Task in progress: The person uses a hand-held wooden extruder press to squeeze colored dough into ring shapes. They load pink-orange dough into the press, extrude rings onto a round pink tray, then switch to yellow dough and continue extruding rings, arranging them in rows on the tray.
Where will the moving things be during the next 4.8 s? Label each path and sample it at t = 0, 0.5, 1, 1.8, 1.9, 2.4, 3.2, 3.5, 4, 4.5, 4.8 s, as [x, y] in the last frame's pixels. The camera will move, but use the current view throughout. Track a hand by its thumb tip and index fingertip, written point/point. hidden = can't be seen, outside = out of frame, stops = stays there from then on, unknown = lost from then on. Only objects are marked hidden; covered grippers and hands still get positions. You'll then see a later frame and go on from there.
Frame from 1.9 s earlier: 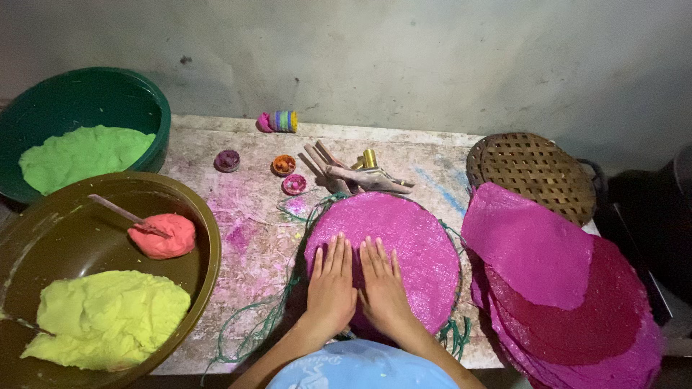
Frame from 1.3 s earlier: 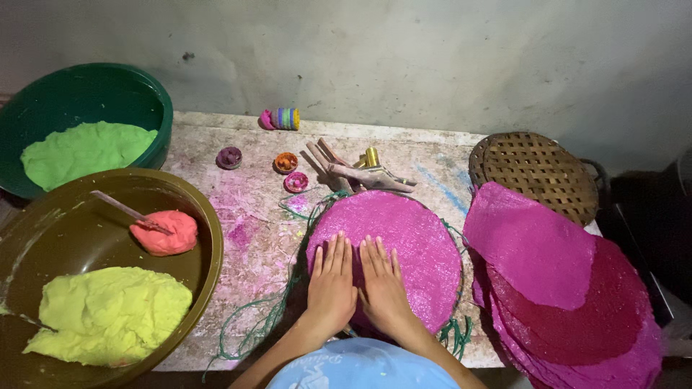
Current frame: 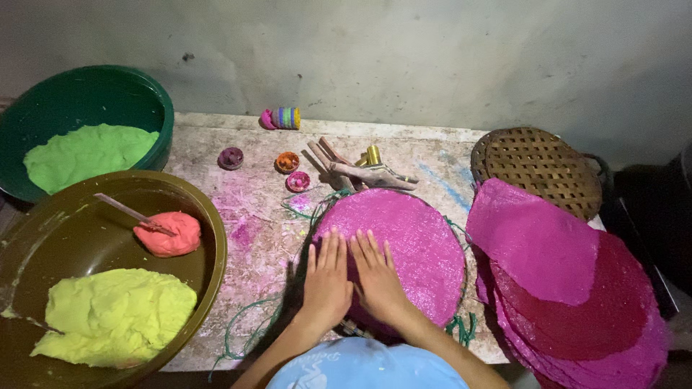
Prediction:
round woven tray with pink liner: [389, 259] [384, 263] [381, 259] [391, 249] [391, 248] [365, 164] [390, 257] stops
wooden extruder press with brass nozzle and white plunger: [341, 166] [341, 166] [341, 166] [463, 99] [498, 184] [536, 294] [514, 278] [544, 265] [547, 267] [527, 266] [451, 252]
spare wooden press half with brass nozzle: [374, 174] [380, 173] [425, 171] stops
thin white plastic ring: hidden hidden hidden hidden hidden [328, 263] hidden hidden hidden [275, 246] [360, 273]
green string: [255, 320] [255, 320] [255, 320] [255, 320] [255, 320] [255, 320] [255, 320] [299, 316] [291, 308] stops
left hand: [349, 285]/[339, 242] [354, 295]/[361, 291] [350, 303]/[360, 290] [357, 274]/[360, 260] [353, 268]/[358, 259] [305, 213]/[307, 199] [345, 294]/[349, 287] [284, 289]/[299, 296] [318, 235]/[317, 236] [258, 246]/[254, 238] [345, 258]/[340, 258]
right hand: [355, 281]/[354, 239] [360, 176]/[355, 155] [375, 160]/[389, 134] [493, 126]/[467, 102] [509, 213]/[497, 184] [540, 328]/[506, 308] [490, 317]/[489, 306] [508, 306]/[521, 288] [502, 300]/[519, 277] [504, 313]/[497, 292] [462, 303]/[445, 288]

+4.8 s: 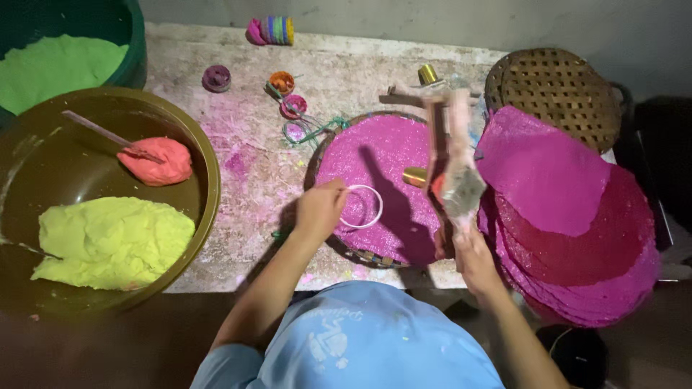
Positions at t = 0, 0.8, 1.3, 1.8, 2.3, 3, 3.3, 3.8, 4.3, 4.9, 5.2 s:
wooden extruder press with brass nozzle and white plunger: [454, 186] [371, 189] [380, 190] [367, 197] [451, 163] [374, 263] [364, 322] [232, 222] [191, 160] [164, 156] [41, 224]
thin white plastic ring: [360, 206] [360, 216] [360, 216] [360, 216] [358, 214] [353, 155] stops
olive-brown basin with yellow dough: [97, 200] [97, 200] [97, 200] [97, 200] [97, 200] [97, 200] [97, 200] [97, 200] [97, 200] [97, 200] [151, 203]
left hand: [344, 192]/[339, 192] [269, 143]/[295, 151] [289, 145]/[310, 156] [276, 147]/[298, 162] [361, 240]/[345, 182] [387, 278]/[396, 235] [357, 313]/[360, 296] [182, 246]/[198, 244] [219, 192]/[209, 181] [192, 171]/[160, 137] [101, 230]/[92, 227]
right hand: [460, 235]/[444, 221] [405, 193]/[411, 223] [408, 194]/[420, 212] [395, 204]/[405, 226] [479, 194]/[457, 217] [422, 282]/[426, 232] [412, 304]/[405, 258] [339, 163]/[331, 153] [254, 188]/[247, 146] [201, 196]/[163, 188] [279, 192]/[247, 183]

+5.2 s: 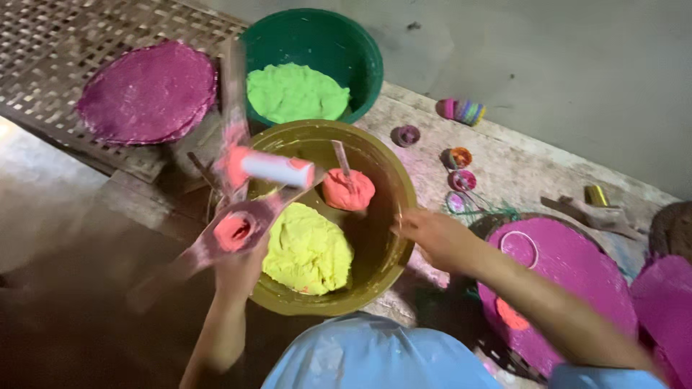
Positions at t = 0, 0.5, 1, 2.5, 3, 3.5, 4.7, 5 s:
wooden extruder press with brass nozzle and white plunger: [236, 203] [193, 247] [264, 266] [332, 230] [309, 221] [305, 207] [314, 182] [267, 161]
flat spatula coated in orange dough: [343, 163] [343, 163] hidden [367, 235] [357, 221] [358, 229] [361, 208] [350, 243]
left hand: [269, 224]/[263, 219] [235, 259]/[230, 251] [297, 277]/[298, 266] [342, 248]/[342, 216] [312, 227]/[300, 199] [316, 221]/[320, 209] [326, 203]/[315, 182] [286, 177]/[279, 164]
right hand: [413, 246]/[390, 228] [334, 330]/[346, 309] [398, 256]/[393, 244] [392, 240]/[386, 235] [414, 225]/[408, 216] [409, 235]/[400, 228] [373, 225]/[364, 203] [373, 252]/[360, 237]

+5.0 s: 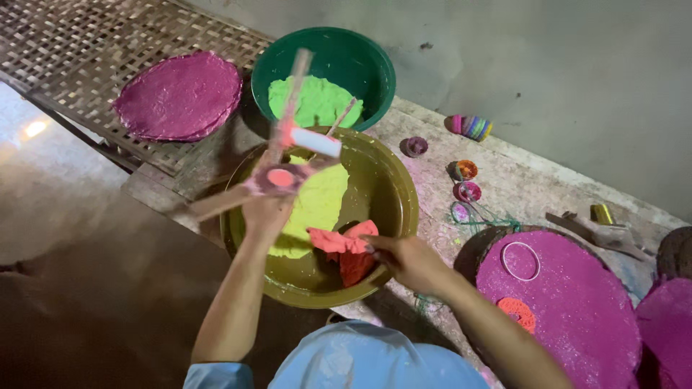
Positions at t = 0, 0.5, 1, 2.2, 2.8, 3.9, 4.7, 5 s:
round woven tray with pink liner: [557, 310] [557, 310] [557, 310] [543, 300] [567, 298] stops
wooden extruder press with brass nozzle and white plunger: [281, 164] [390, 229] [492, 368] outside [627, 373] [514, 302] [519, 297] [507, 285]
thin white plastic ring: [520, 260] [520, 260] [520, 260] [520, 260] [492, 294] [477, 299] stops
flat spatula coated in orange dough: [355, 244] [364, 241] [375, 238] stops
left hand: [298, 180]/[292, 168] [377, 259]/[394, 248] [481, 366]/[492, 345] [444, 292]/[433, 261] [455, 314]/[462, 300] [452, 218]/[465, 223] [457, 213]/[472, 221] [455, 207]/[476, 210]
right hand: [377, 257]/[365, 242] [478, 234]/[433, 178] outside outside/[597, 388] outside/[580, 383] [542, 330]/[534, 379] [534, 325]/[534, 359] [534, 318]/[521, 324]

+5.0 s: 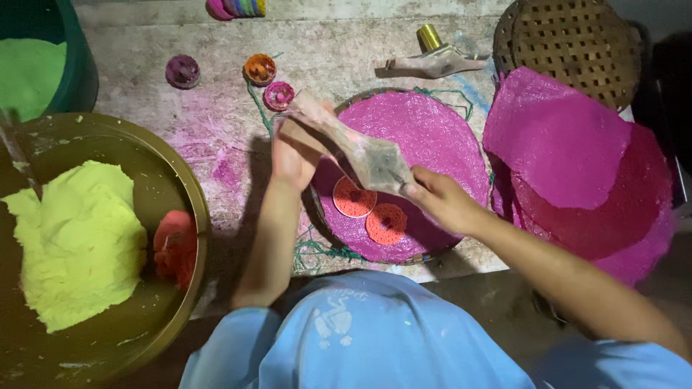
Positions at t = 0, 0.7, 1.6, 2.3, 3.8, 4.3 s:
wooden extruder press with brass nozzle and white plunger: [377, 165] [478, 137] [364, 139] [362, 136] [467, 151] [470, 158]
thin white plastic ring: [355, 196] [354, 150] [355, 157] [355, 157] [349, 149] [348, 149]
left hand: [292, 112]/[316, 101] [355, 179]/[344, 115] [257, 88]/[289, 101] [266, 84]/[293, 100] [340, 171]/[334, 166] [329, 172]/[332, 171]
right hand: [407, 186]/[406, 191] [502, 188]/[457, 175] [389, 145]/[405, 177] [386, 145]/[395, 162] [479, 189]/[446, 184] [479, 194]/[448, 183]

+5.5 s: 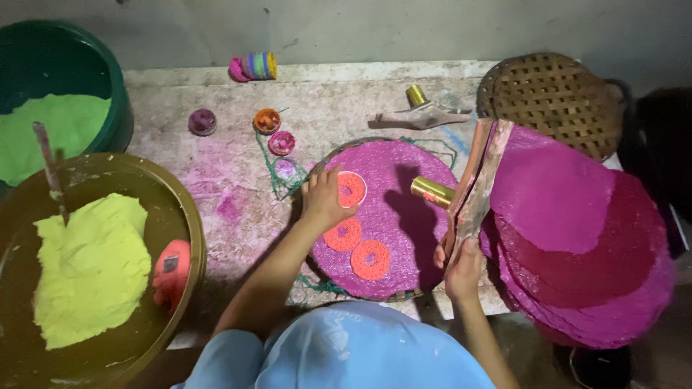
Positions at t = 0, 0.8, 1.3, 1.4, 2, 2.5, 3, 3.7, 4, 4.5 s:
wooden extruder press with brass nozzle and white plunger: [467, 207] [342, 351] [176, 342] [145, 332] [121, 301] [124, 297] [101, 295] [136, 257] [173, 250] [136, 225]
thin white plastic ring: [348, 189] [395, 170] stops
flat spatula coated in orange dough: [171, 264] [171, 264] [171, 264] hidden hidden hidden [192, 254] [173, 258] [174, 262] [175, 267]
left hand: [356, 210]/[336, 162] [346, 349]/[349, 318] outside/[93, 357] outside/[88, 361] [156, 308]/[145, 300] [164, 307]/[154, 303] [131, 292]/[107, 278] [173, 254]/[154, 227] [127, 240]/[159, 203] [165, 227]/[119, 201]
right hand: [478, 241]/[449, 231] [395, 334]/[381, 276] [300, 313]/[296, 275] [250, 232]/[237, 226] [263, 244]/[266, 237] [275, 251]/[276, 248] [233, 238]/[223, 238] [240, 234]/[228, 228] [209, 260]/[195, 251] [212, 270]/[185, 248]

